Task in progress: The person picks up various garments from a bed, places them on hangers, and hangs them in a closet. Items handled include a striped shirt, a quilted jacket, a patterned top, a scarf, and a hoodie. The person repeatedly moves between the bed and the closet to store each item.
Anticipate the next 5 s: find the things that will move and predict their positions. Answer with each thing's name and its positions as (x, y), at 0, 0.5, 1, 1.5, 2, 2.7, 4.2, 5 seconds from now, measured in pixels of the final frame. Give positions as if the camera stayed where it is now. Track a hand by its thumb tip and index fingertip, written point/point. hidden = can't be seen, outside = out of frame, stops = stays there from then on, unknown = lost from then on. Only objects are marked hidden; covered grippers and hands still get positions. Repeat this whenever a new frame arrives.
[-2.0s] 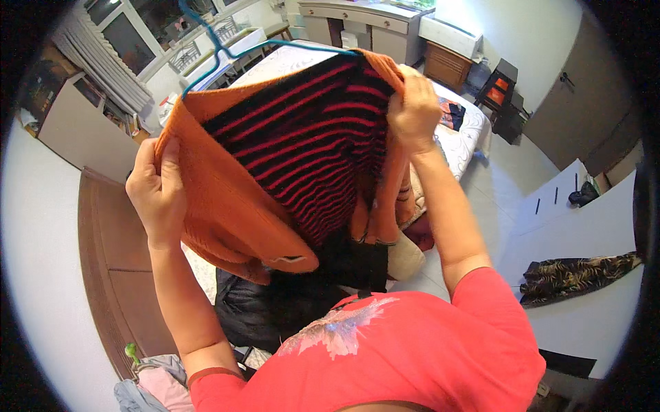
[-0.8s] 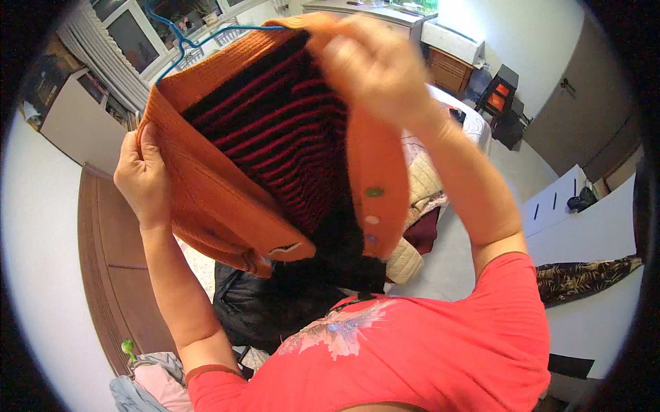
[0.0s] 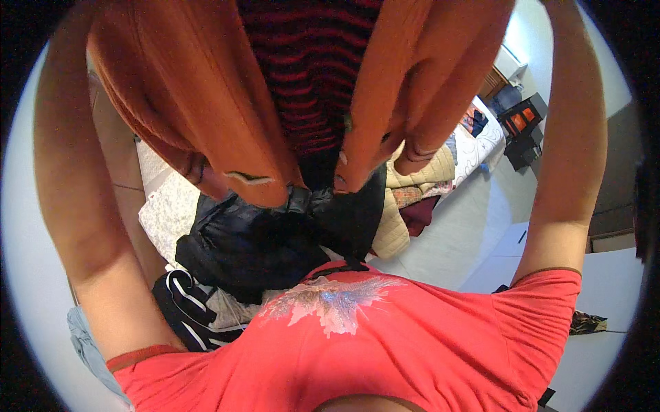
orange knit cardigan: (252, 110) (252, 113) (367, 84) (354, 76) (366, 90) (318, 194) (388, 162) (390, 176)
red and black striped shirt on a blue hanger: (319, 73) (334, 89) (425, 110) (418, 102) (440, 116) (305, 182) (349, 137) (354, 133)
black quilted vest: (247, 242) (247, 242) (247, 242) (235, 247) (175, 217) (129, 158) (249, 84) (252, 146)

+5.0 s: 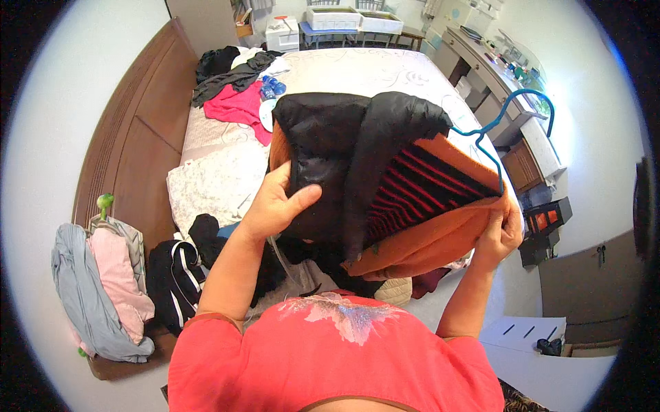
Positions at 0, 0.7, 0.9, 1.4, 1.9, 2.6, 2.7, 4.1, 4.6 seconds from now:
orange knit cardigan: (433, 239) (443, 248) (439, 246) (392, 262) (358, 275) (357, 197) (355, 187) (381, 233) (449, 163)
red and black striped shirt on a blue hanger: (418, 193) (437, 206) (409, 213) (350, 237) (288, 261) (302, 180) (301, 167) (385, 170) (404, 235)
black quilted vest: (340, 170) (327, 183) (333, 202) (345, 211) (299, 211) (368, 154) (369, 146) (313, 160) (401, 193)
left hand: (309, 183)/(310, 159) (319, 101)/(302, 55) (355, 160)/(348, 112) (267, 168)/(262, 155) (238, 205)/(222, 191) (207, 133)/(198, 135) (204, 128)/(195, 130) outside (315, 70)/(326, 76)
right hand: (497, 204)/(501, 192) (498, 218)/(501, 205) (487, 216)/(491, 203) (417, 242)/(402, 223) (339, 223)/(338, 185) (483, 110)/(486, 99) (476, 128)/(480, 113) (554, 68)/(554, 61) (537, 235)/(543, 231)

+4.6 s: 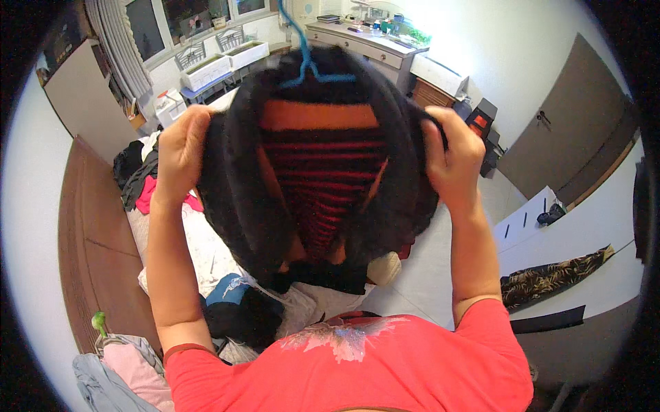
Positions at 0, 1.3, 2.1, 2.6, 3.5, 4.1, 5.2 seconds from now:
orange knit cardigan: (320, 118) (495, 335) outside hidden hidden outside outside
red and black striped shirt on a blue hanger: (322, 185) (516, 315) outside outside outside outside outside
black quilted vest: (309, 165) (476, 356) (480, 402) outside outside outside outside
left hand: (205, 114)/(215, 117) (472, 319)/(481, 304) (490, 404)/(491, 405) outside outside outside/(504, 411) (513, 409)/(523, 406)
right hand: (425, 121)/(427, 115) (506, 377)/(514, 378) outside outside outside outside outside

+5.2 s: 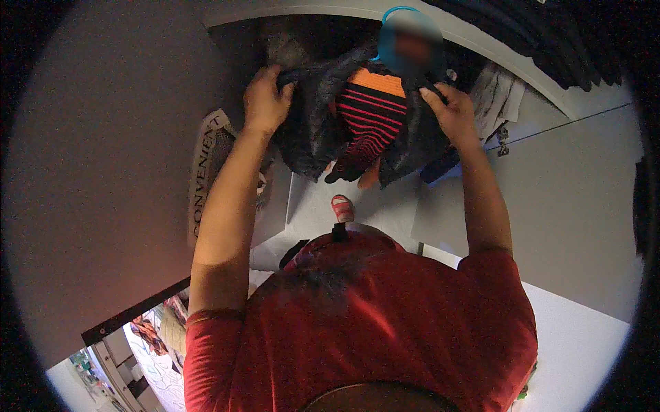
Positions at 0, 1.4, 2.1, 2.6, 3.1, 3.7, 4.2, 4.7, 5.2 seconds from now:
orange knit cardigan: (373, 84) (386, 133) (387, 75) (406, 97) (404, 83) (404, 83) hidden hidden hidden
black quilted vest: (351, 124) (366, 125) (363, 102) (376, 101) (376, 104) (376, 104) hidden hidden hidden
left hand: (289, 84)/(279, 68) (314, 218)/(311, 216) (313, 225)/(312, 219) (308, 219)/(308, 217) (309, 227)/(305, 225) (302, 253)/(301, 254) (299, 322)/(305, 323) (311, 361)/(312, 360) (300, 369)/(308, 369)
right hand: (419, 94)/(429, 92) (363, 60)/(377, 59) (386, 18)/(392, 17) (408, 35)/(411, 32) (390, 104)/(385, 92) (346, 137)/(349, 134) (303, 228)/(301, 222) (276, 257)/(277, 251) (274, 263)/(274, 257)

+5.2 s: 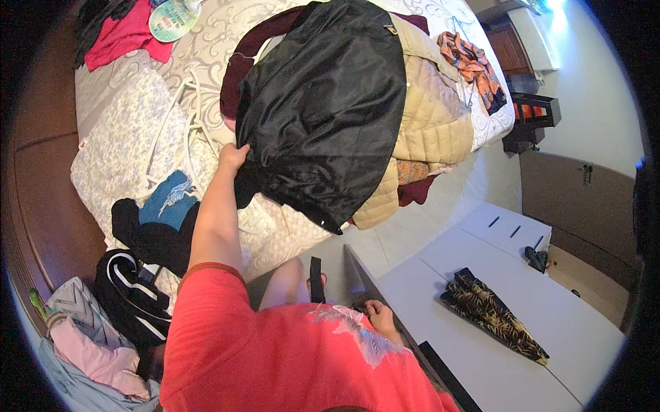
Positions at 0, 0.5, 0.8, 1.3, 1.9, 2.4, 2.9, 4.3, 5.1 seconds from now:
black satin garment: (322, 113) (337, 161) (340, 240) outside (193, 160) (190, 244) stops
beige puffer jacket on a green hanger: (428, 113) (428, 113) (428, 113) (428, 113) (428, 113) (428, 113) (384, 109) (482, 128) (463, 208)
left hand: (247, 144)/(235, 144) (352, 276)/(350, 271) (317, 300)/(323, 301) unknown
right hand: (368, 306)/(368, 303) (377, 259)/(372, 239) (357, 277)/(346, 265) (381, 247)/(386, 247) outside outside (419, 302)/(424, 296) (439, 328)/(442, 326) (556, 336)/(570, 332)

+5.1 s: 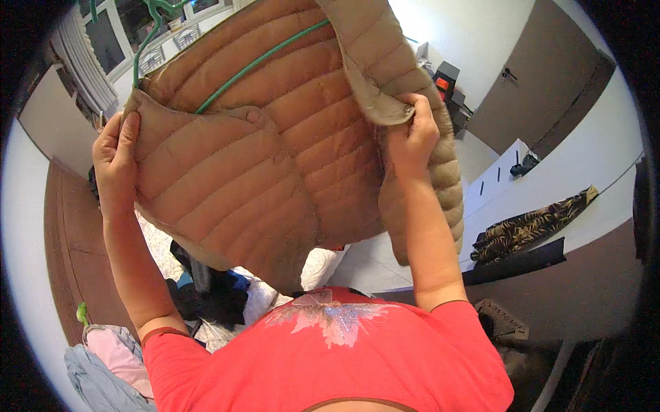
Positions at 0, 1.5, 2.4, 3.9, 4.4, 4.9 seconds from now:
beige puffer jacket on a green hanger: (294, 144) (291, 121) (355, 144) (356, 118) (353, 119) (380, 119)
left hand: (133, 115)/(146, 112) (172, 87)/(175, 89) (239, 55)/(214, 41) (248, 144)/(252, 142) (281, 192)/(271, 185) (270, 264)/(264, 261)
right hand: (403, 111)/(402, 97) (411, 75)/(429, 52) (451, 39)/(452, 31) (511, 19)/(514, 16) (488, 35)/(491, 32) (481, 50)/(481, 42)

